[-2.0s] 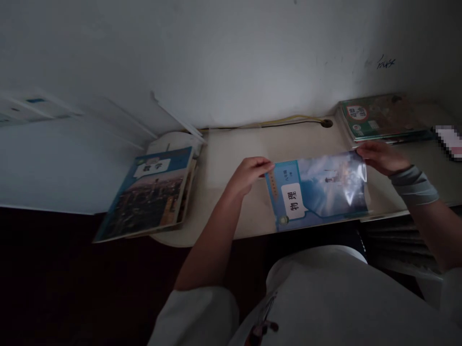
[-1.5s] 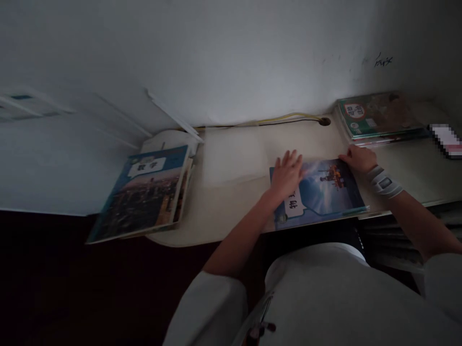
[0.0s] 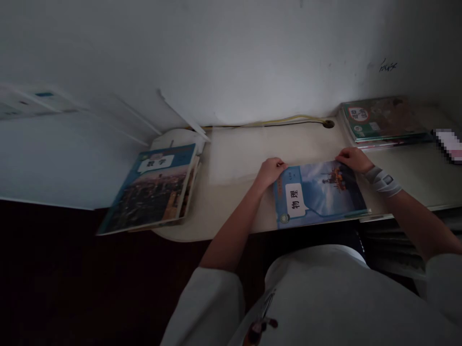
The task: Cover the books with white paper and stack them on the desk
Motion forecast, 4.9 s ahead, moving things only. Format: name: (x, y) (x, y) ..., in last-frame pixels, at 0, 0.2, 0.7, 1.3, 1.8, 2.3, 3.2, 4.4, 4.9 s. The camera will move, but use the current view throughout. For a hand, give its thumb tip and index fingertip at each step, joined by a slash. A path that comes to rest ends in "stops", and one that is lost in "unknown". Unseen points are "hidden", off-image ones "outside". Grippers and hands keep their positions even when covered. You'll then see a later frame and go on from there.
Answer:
blue physics textbook: (320, 193) (320, 193) (319, 196) (319, 196) (319, 196) (319, 196) (322, 190) (383, 121) (375, 123)
left hand: (286, 166)/(285, 169) (288, 167)/(284, 162) (347, 209)/(336, 183) (332, 226)/(337, 206) (328, 206)/(325, 187) (300, 178)/(295, 165) (281, 161)/(283, 173) (342, 107)/(340, 102) (340, 109)/(339, 106)
right hand: (336, 157)/(338, 160) (336, 158)/(342, 156) (335, 155)/(334, 155) (303, 164)/(309, 166) (304, 154)/(305, 151) (312, 179)/(314, 163) (330, 170)/(332, 158) (398, 99)/(399, 103) (397, 99)/(395, 101)

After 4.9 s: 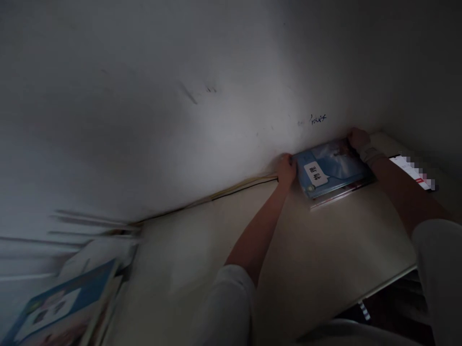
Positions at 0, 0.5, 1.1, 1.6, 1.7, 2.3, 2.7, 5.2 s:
blue physics textbook: (334, 167) (332, 168) (332, 181) stops
math textbook with cityscape cover: (58, 315) (58, 315) (58, 315) (58, 315) (58, 315) (58, 315) (58, 315) (215, 256)
clear plastic book cover: hidden hidden (184, 264) (214, 292) (222, 296) (183, 339) (219, 310) (243, 326)
left hand: (294, 160)/(293, 156) (315, 176)/(305, 166) (247, 236)/(235, 218) (261, 315)/(246, 281) (287, 341)/(275, 296) outside outside outside
right hand: (349, 133)/(349, 134) (367, 157)/(368, 155) (326, 201)/(321, 179) (268, 268)/(266, 243) (281, 263)/(280, 239) (275, 278)/(268, 254) (302, 317)/(290, 287) outside/(227, 301)

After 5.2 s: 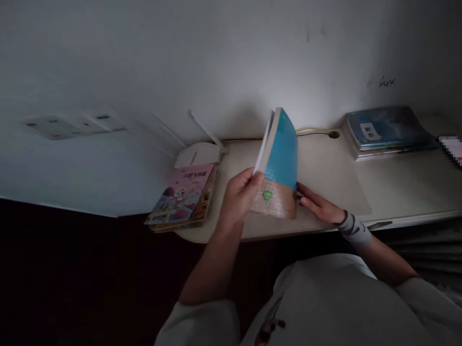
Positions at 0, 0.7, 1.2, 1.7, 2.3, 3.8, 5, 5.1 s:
math textbook with cityscape cover: (276, 168) (287, 175) (301, 176) (297, 182) (295, 186) (289, 189) (299, 189) (300, 189)
left hand: (268, 176)/(267, 184) (278, 179)/(277, 182) (272, 177)/(273, 181) (252, 198)/(253, 197) (327, 219)/(330, 200) (325, 192)/(320, 179) (342, 197)/(336, 182) (343, 199)/(336, 183)
right hand: (302, 202)/(294, 183) (312, 200)/(301, 186) (337, 170)/(331, 157) (333, 176)/(336, 183) (339, 187)/(345, 193) (337, 189)/(340, 177) (344, 186)/(342, 177) (344, 186)/(342, 177)

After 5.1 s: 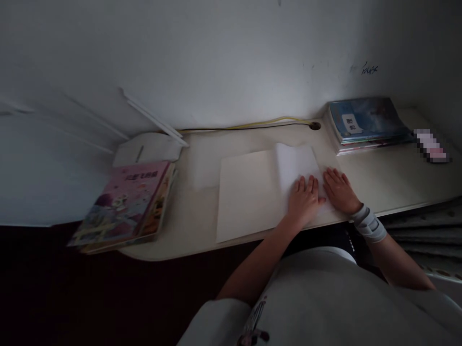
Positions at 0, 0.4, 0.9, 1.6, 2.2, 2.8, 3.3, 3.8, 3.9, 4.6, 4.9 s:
left hand: (324, 199)/(317, 181) (320, 204)/(317, 184) (313, 186)/(308, 162) (320, 180)/(313, 160) (319, 183)/(315, 162) (319, 184)/(316, 163) (323, 179)/(317, 160) (238, 175)/(239, 164) (219, 190)/(217, 178) (223, 202)/(213, 188) (223, 202)/(216, 190)
right hand: (325, 184)/(323, 174) (324, 180)/(325, 168) (322, 173)/(325, 162) (331, 167)/(325, 162) (330, 167)/(322, 159) (316, 149)/(315, 152) (322, 165)/(323, 151) (298, 198)/(292, 176) (284, 211)/(274, 189) (287, 204)/(277, 187) (289, 205)/(285, 190)

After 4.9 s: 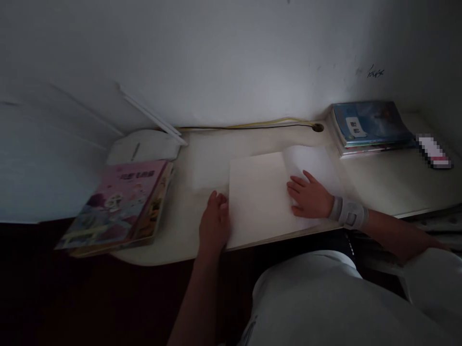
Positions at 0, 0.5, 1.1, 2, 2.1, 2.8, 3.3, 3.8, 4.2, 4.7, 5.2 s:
clear plastic book cover: (297, 192) (297, 193) (284, 197) (293, 193) (293, 193) (293, 193) (295, 190) (297, 191) (297, 192) (299, 192) (303, 190)
left hand: (224, 204)/(217, 191) (231, 206)/(228, 194) (220, 214)/(221, 206) (308, 165)/(295, 154) (308, 163)/(294, 153) (308, 174)/(300, 158) (303, 227)/(302, 197) (300, 221)/(306, 203) (303, 221)/(311, 207) (303, 223)/(314, 214) (294, 148)/(292, 145)
right hand: (291, 208)/(287, 193) (290, 205)/(285, 186) (303, 195)/(301, 176) (328, 186)/(328, 167) (331, 183)/(331, 165) (305, 224)/(300, 198) (310, 247)/(307, 229) (310, 242)/(305, 224) (311, 241)/(304, 224) (312, 242)/(305, 226) (332, 161)/(329, 151)

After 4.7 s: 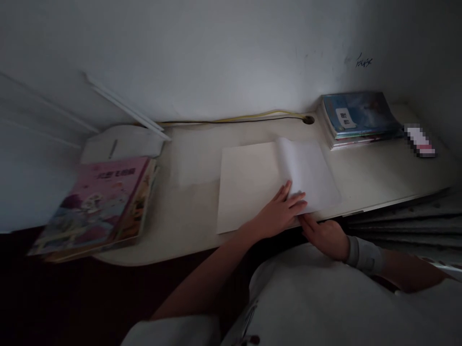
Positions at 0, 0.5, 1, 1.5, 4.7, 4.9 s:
left hand: (295, 215)/(306, 206) (285, 141)/(283, 138) (289, 142)/(286, 145) (289, 144)/(288, 145) (215, 175)/(233, 175) (224, 182)/(222, 174)
right hand: (305, 233)/(297, 218) (323, 154)/(320, 143) (307, 154)/(314, 140) (304, 159)/(312, 143) (250, 182)/(251, 163) (253, 176)/(251, 154)

